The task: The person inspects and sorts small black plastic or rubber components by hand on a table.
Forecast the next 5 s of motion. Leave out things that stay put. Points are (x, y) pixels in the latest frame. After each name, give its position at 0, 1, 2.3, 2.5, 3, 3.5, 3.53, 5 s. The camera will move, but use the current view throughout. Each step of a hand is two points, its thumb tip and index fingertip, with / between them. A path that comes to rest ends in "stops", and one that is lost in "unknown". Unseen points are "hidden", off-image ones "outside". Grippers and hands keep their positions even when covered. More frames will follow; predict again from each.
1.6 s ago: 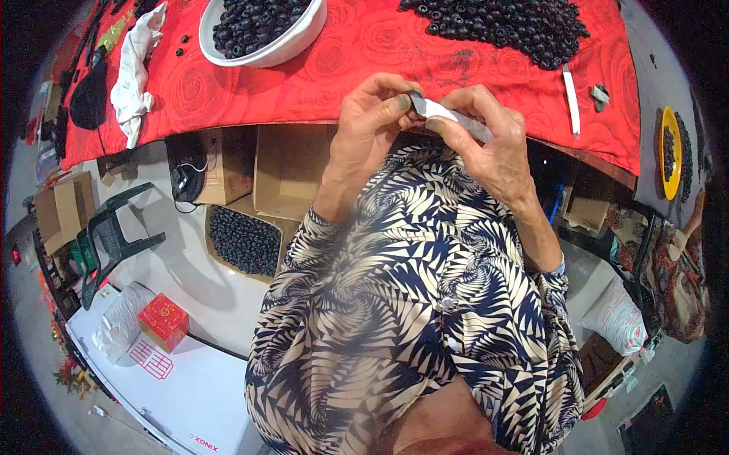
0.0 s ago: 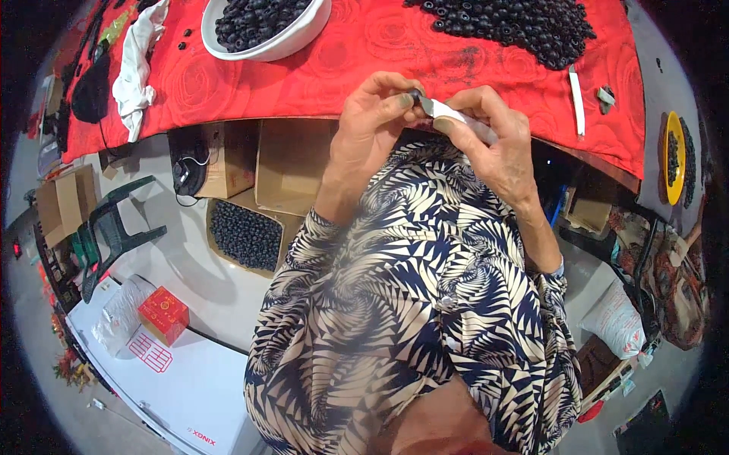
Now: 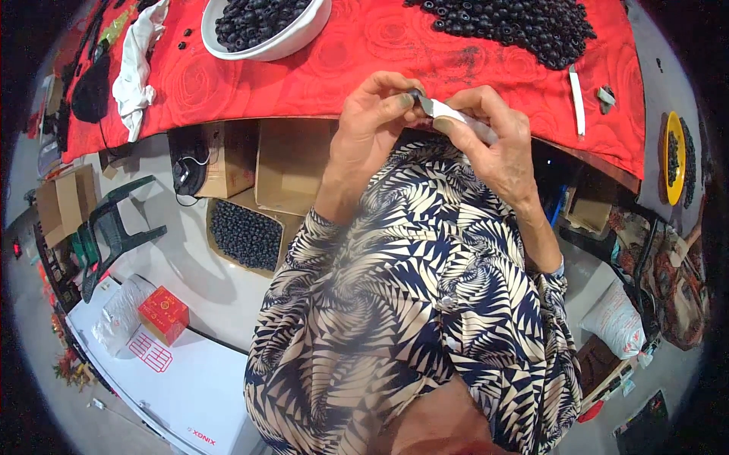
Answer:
white-wrapped craft blade: (453, 116) (451, 114) (449, 115) (449, 115) (449, 114) (498, 80) (495, 81) (469, 106)
right hand: (444, 125)/(453, 109) (440, 120)/(450, 107) (438, 122)/(448, 106) (438, 122)/(447, 107) (437, 122)/(447, 108) (494, 89)/(502, 82) (491, 89)/(499, 82) (460, 109)/(471, 99)

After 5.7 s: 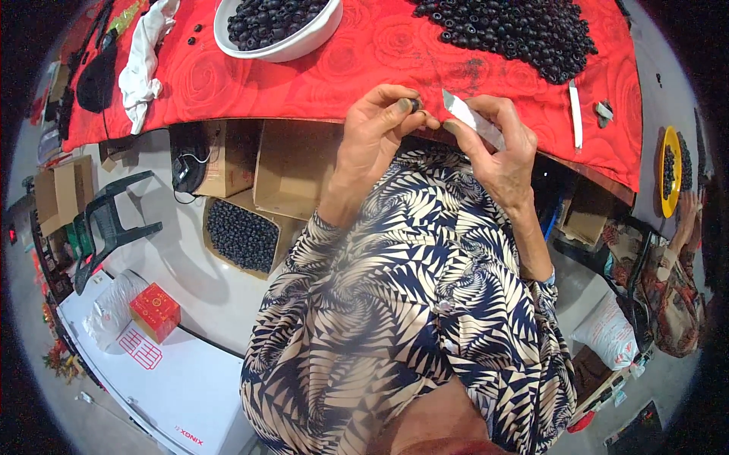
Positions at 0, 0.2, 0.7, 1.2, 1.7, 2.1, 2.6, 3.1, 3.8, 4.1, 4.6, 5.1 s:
white-wrapped craft blade: (469, 117) (469, 117) (471, 115) (469, 115) (463, 109) (471, 115) (472, 119) (482, 129) (477, 121) (470, 117) (476, 116) (477, 120)
small black bead: (413, 105) (414, 104) (417, 106) (423, 114) (415, 114) (289, 25) hidden hidden hidden hidden hidden hidden
small black bead: hidden hidden hidden hidden hidden hidden hidden (445, 36) (419, 78) (410, 83) (419, 88) (421, 95)
left hand: (400, 102)/(410, 95) (402, 102)/(410, 95) (409, 108)/(417, 92) (416, 118)/(413, 97) (413, 113)/(414, 105) (282, 26)/(271, 21) (410, 32)/(407, 22) (446, 41)/(445, 27) (400, 72)/(416, 64) (390, 82)/(405, 70) (406, 88)/(419, 74) (412, 93)/(420, 83)
right hand: (452, 126)/(472, 108) (452, 126)/(472, 107) (454, 123)/(474, 105) (453, 123)/(474, 107) (456, 122)/(471, 103) (462, 124)/(476, 109) (463, 130)/(476, 112) (470, 136)/(483, 120) (462, 134)/(475, 116) (458, 129)/(471, 111) stops

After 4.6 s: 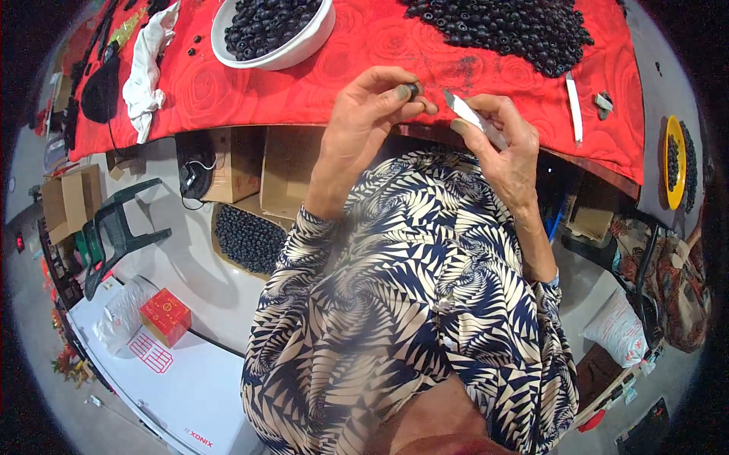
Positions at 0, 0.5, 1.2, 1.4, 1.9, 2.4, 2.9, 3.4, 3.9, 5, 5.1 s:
white-wrapped craft blade: (470, 115) (471, 119) (453, 121) (452, 121) (449, 122) (447, 122) (443, 126) (485, 84) (468, 97) (460, 112) (458, 114)
small black bead: (411, 91) (414, 97) (416, 98) (418, 99) (420, 101) (417, 103) (413, 110) (422, 111) (415, 105) (413, 110) (413, 111)
left hand: (399, 91)/(411, 76) (405, 96)/(412, 86) (403, 101)/(404, 84) (406, 105)/(406, 87) (406, 106)/(409, 90) (404, 106)/(408, 91) (399, 108)/(404, 97) (410, 110)/(419, 97) (404, 104)/(415, 92) (400, 108)/(410, 99) (400, 109)/(410, 99)
right hand: (458, 126)/(469, 108) (458, 128)/(469, 110) (444, 135)/(455, 111) unknown

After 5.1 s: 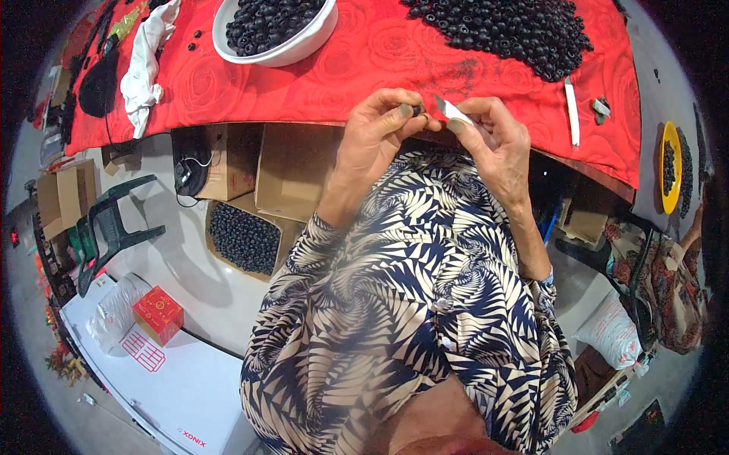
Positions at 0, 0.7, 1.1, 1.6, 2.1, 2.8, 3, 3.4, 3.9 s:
white-wrapped craft blade: (459, 115) (446, 128) (444, 129) (457, 111) (471, 97) (477, 111) (478, 111) (475, 117) (473, 119)
small black bead: (415, 110) (415, 110) (415, 111) (410, 115) (402, 99) outside hidden hidden hidden
small black bead: hidden hidden hidden hidden hidden hidden hidden (421, 10) (426, 69)
left hand: (402, 108)/(412, 98) (405, 117)/(406, 97) (406, 118)/(405, 97) (404, 125)/(397, 108) (395, 101)/(402, 88) outside outside (414, 16)/(410, 6) (426, 78)/(425, 55)
right hand: (455, 125)/(460, 114) (439, 140)/(447, 120) (438, 141)/(446, 122) (459, 113)/(464, 104) (468, 105)/(473, 98) (473, 119)/(478, 112) (472, 118)/(477, 111) (470, 122)/(475, 116) (465, 126)/(471, 118)

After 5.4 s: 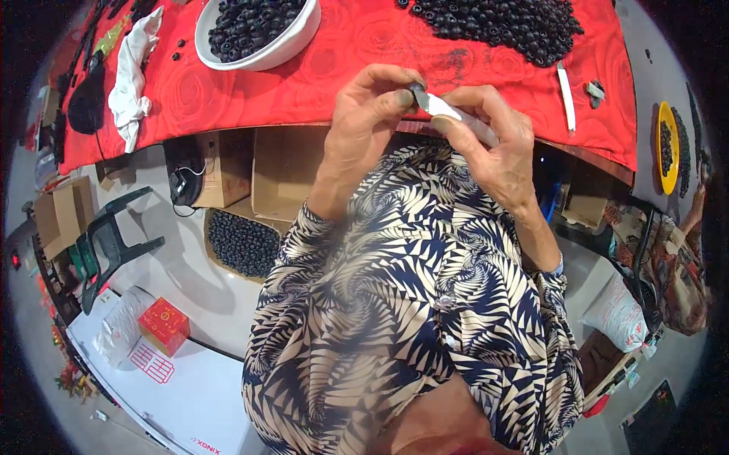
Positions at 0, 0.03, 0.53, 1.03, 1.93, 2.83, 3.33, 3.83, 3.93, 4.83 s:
left hand: (403, 97)/(404, 76) (402, 97)/(403, 76) (397, 94)/(403, 79) (398, 96)/(404, 83) (387, 90)/(394, 76) (401, 102)/(397, 83) stops

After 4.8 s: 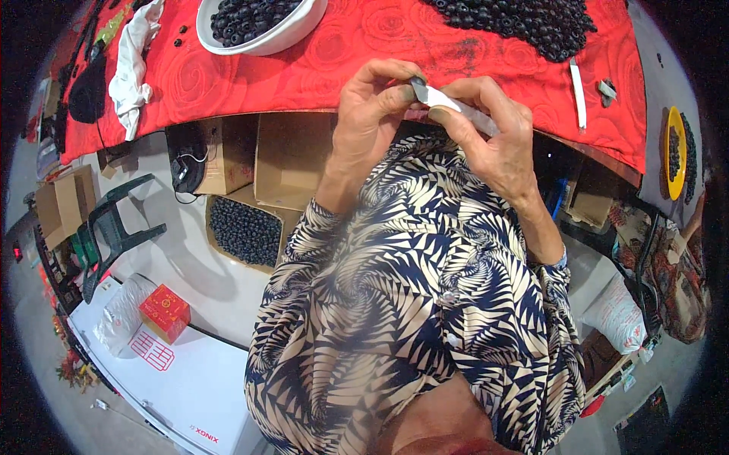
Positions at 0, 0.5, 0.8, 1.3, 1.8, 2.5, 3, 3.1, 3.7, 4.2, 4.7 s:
white-wrapped craft blade: (452, 105) (452, 105) (449, 107) (480, 73) (489, 75) (468, 98) (464, 99) (463, 99) (464, 101) (466, 102) (476, 101)
small black bead: (417, 83) (417, 83) (414, 87) (413, 92) (403, 85) (409, 88) (416, 87) (415, 88) (418, 87) (421, 93) (430, 103)
left hand: (406, 91)/(403, 75) (406, 91)/(403, 75) (402, 92)/(400, 76) (401, 99)/(400, 88) (386, 93)/(399, 70) (396, 91)/(398, 75) (412, 104)/(408, 76) (413, 102)/(410, 77) (414, 98)/(414, 72) (419, 103)/(425, 81) (416, 104)/(430, 89)

